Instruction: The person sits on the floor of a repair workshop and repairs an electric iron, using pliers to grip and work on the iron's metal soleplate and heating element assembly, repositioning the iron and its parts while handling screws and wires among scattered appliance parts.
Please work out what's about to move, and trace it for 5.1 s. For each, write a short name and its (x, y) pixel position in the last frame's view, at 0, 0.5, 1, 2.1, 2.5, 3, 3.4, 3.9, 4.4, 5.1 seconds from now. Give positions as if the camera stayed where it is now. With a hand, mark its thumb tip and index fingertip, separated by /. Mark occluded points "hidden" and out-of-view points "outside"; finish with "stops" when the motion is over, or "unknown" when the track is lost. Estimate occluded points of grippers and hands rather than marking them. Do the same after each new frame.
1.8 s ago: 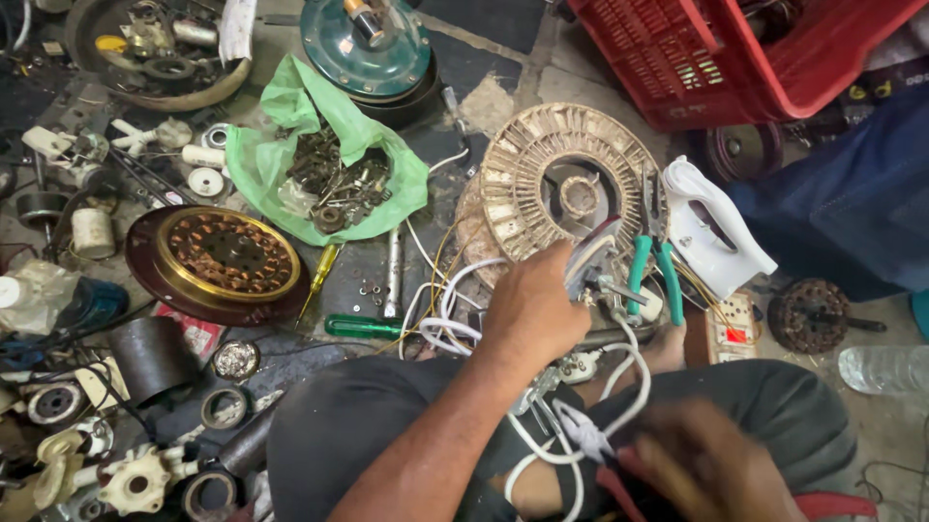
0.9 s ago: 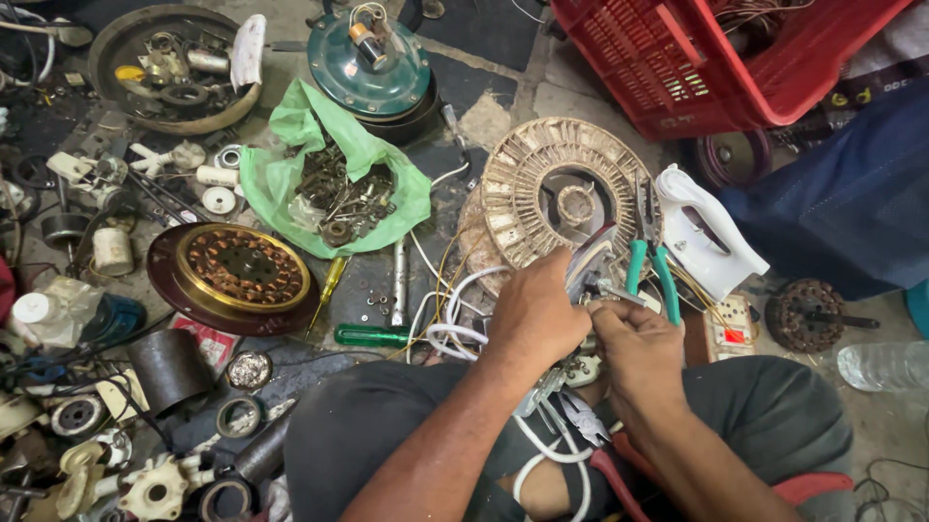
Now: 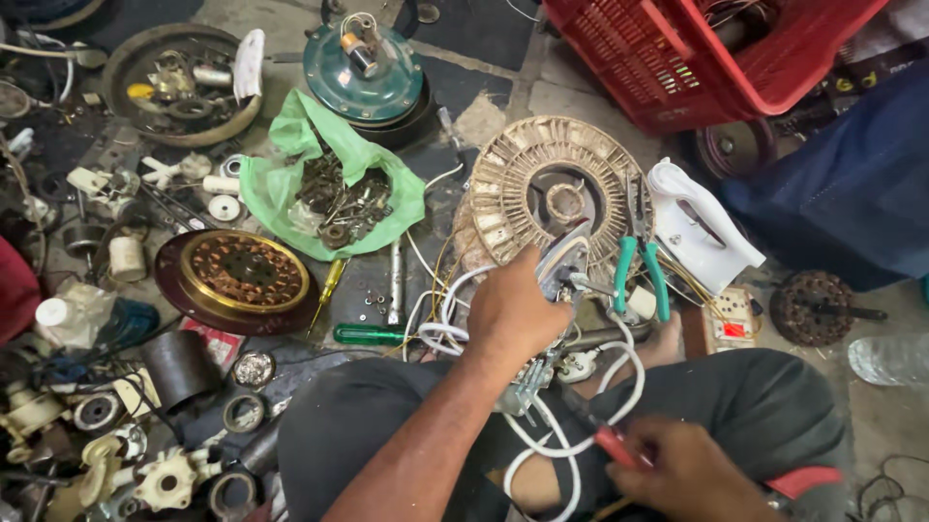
metal iron soleplate assembly with white cord: (556, 316) (558, 312) (567, 313) (581, 308) stops
red-handled pliers: (617, 442) (676, 403) (680, 391) (696, 389) (689, 384) (701, 383) (701, 376) (688, 381) (701, 388) (685, 374)
left hand: (562, 306)/(534, 253) (566, 317)/(539, 270) (573, 322)/(547, 276) (579, 319)/(559, 272) stops
right hand: (621, 475)/(631, 449) (706, 459)/(647, 411) (726, 438)/(666, 405) (742, 446)/(695, 417) (739, 432)/(698, 412) (745, 450)/(696, 417) (753, 445)/(720, 413) (751, 435)/(707, 410) (748, 453)/(710, 426) (745, 422)/(705, 415)

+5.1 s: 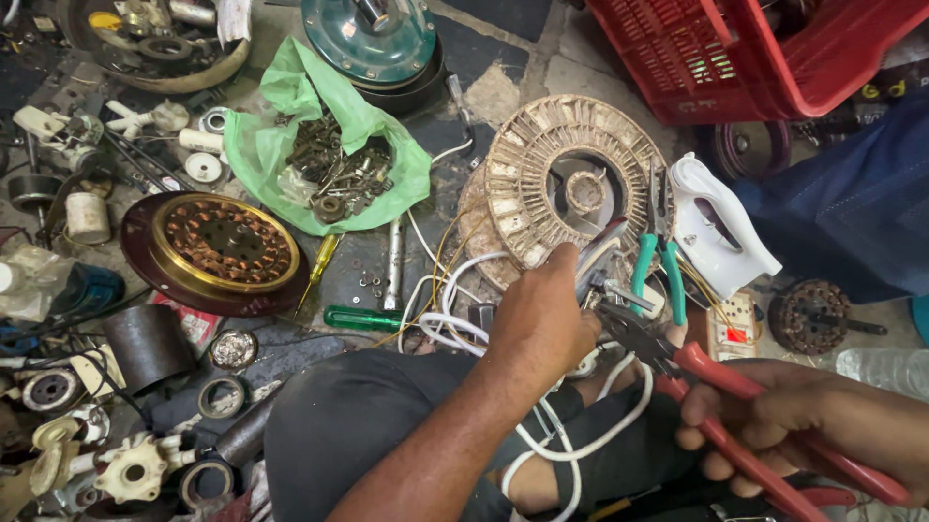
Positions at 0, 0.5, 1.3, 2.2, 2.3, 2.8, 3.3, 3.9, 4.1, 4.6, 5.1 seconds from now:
metal iron soleplate assembly with white cord: (588, 304) (588, 306) (574, 313) (559, 311) (542, 328) (529, 342) (531, 345) (537, 341) (539, 342) (538, 341) (552, 329)
red-handled pliers: (697, 384) (723, 405) (610, 461) (610, 461) (610, 461) (610, 461) (610, 461) (610, 461) (605, 462) (613, 461) (714, 435)
left hand: (585, 318)/(568, 266) (587, 315)/(569, 262) (583, 313)/(561, 271) (567, 315)/(546, 264) (557, 317)/(542, 279) (531, 322)/(532, 293) (536, 324)/(536, 285) (544, 323)/(543, 290) (543, 320)/(538, 288) (549, 321)/(542, 284) (565, 322)/(535, 279)
right hand: (747, 433)/(703, 421) (747, 475)/(721, 438) (588, 312)/(577, 323) (579, 311)/(576, 306) (569, 313)/(567, 310) (554, 316)/(561, 305) (551, 319)/(557, 310) (598, 343)/(603, 332) (585, 476)/(600, 434) (621, 498)/(618, 441) (732, 514)/(706, 476)

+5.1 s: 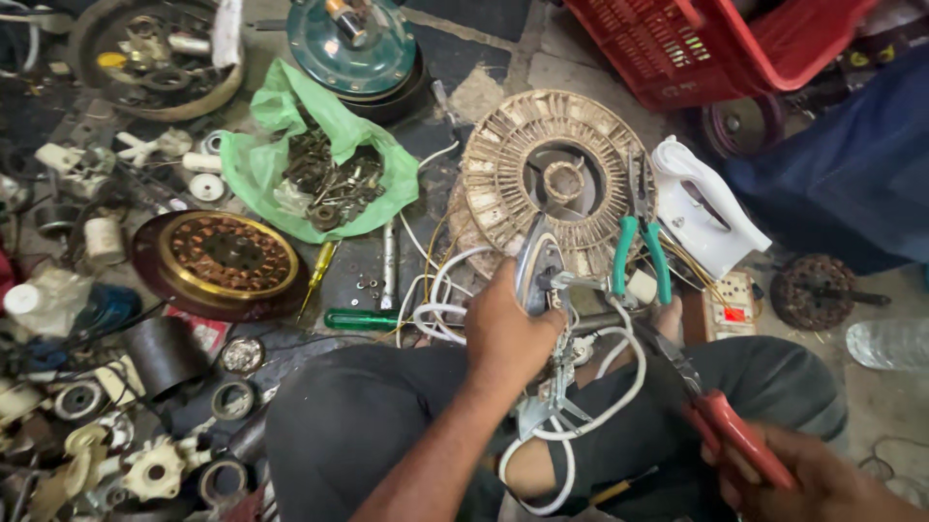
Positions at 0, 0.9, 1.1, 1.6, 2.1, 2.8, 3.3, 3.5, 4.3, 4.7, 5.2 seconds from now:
metal iron soleplate assembly with white cord: (547, 319) (579, 311) (580, 310) (586, 310) stops
red-handled pliers: (718, 416) (714, 356) (711, 353) (720, 363) (717, 341) (714, 355) (726, 358) (708, 358) (714, 357) (716, 344) (719, 365)
left hand: (560, 312)/(528, 272) (590, 317)/(557, 266) (590, 317)/(556, 265) (595, 318)/(559, 259) (593, 317)/(559, 258) (592, 320)/(559, 261) (594, 318)/(561, 260) (591, 319)/(558, 260) (593, 318)/(563, 261) stops
right hand: (744, 496)/(718, 459) (783, 423)/(736, 386) (779, 415)/(718, 363) (797, 429)/(733, 384) (809, 422)/(742, 354) (789, 417)/(731, 382) (816, 430)/(740, 381) (799, 419)/(721, 385) (804, 416)/(752, 392) (819, 415)/(767, 362) (813, 430)/(735, 386)

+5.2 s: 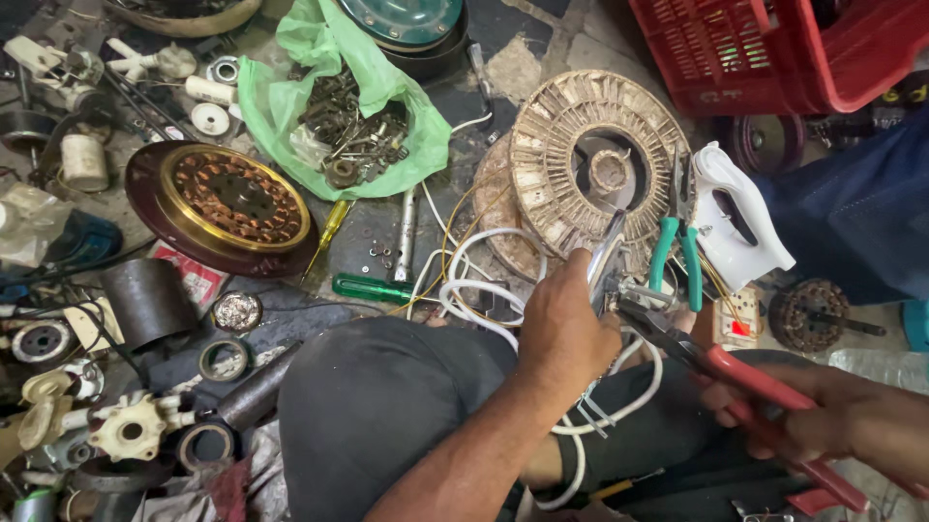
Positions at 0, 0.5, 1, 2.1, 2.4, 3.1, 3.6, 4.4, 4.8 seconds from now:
red-handled pliers: (730, 377) (728, 372) (725, 367) (721, 366) (717, 348) (726, 369) (721, 356) (727, 378) (723, 370)
right hand: (805, 447)/(728, 397) (801, 450)/(733, 398) (790, 436)/(722, 379) (789, 439)/(735, 395) (796, 427)/(748, 370) (796, 448)/(725, 397) (796, 434)/(752, 377) (806, 458)/(731, 411) (783, 442)/(732, 397)

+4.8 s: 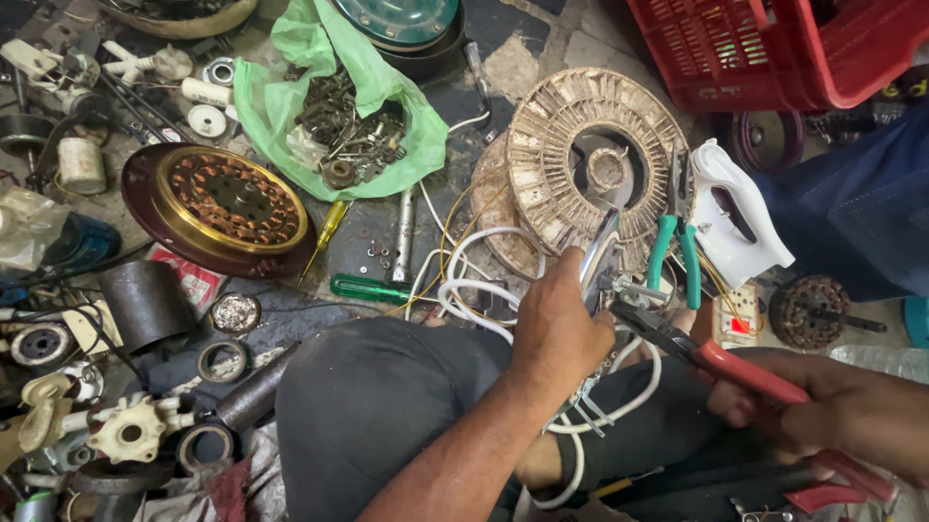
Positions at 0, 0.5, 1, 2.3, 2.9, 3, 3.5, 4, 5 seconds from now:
right hand: (784, 440)/(733, 394) (796, 449)/(730, 397) (812, 446)/(730, 400) (792, 433)/(737, 384) (800, 444)/(737, 406) (805, 441)/(735, 404) (786, 425)/(725, 358) (799, 445)/(734, 390) (795, 449)/(726, 387)

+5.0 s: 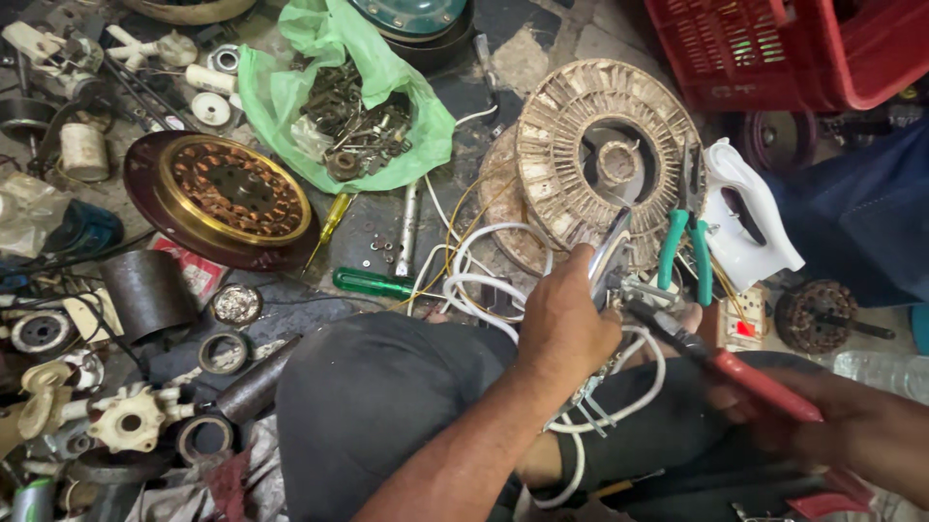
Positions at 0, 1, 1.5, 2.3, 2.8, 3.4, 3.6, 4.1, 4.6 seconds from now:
metal iron soleplate assembly with white cord: (605, 303) (607, 303) (606, 304) (608, 301) (607, 301) (609, 301) (608, 302) (607, 302) (583, 313)
red-handled pliers: (737, 373) (730, 363) (732, 367) (741, 357) (734, 366) (739, 366) (738, 364) (778, 419) (628, 455)
left hand: (611, 311)/(593, 259) (615, 313)/(594, 261) (613, 313)/(593, 258) (618, 311)/(598, 264) (616, 314)/(595, 260) (615, 309)/(596, 254) (614, 311)/(595, 257) (613, 310)/(594, 260) (595, 311)/(570, 257)
right hand: (796, 453)/(728, 389) (796, 434)/(734, 370) (805, 451)/(738, 393) (812, 425)/(758, 366) (796, 439)/(741, 392) (808, 441)/(745, 386) (801, 444)/(736, 389) (789, 453)/(763, 397) (623, 338)/(632, 325)

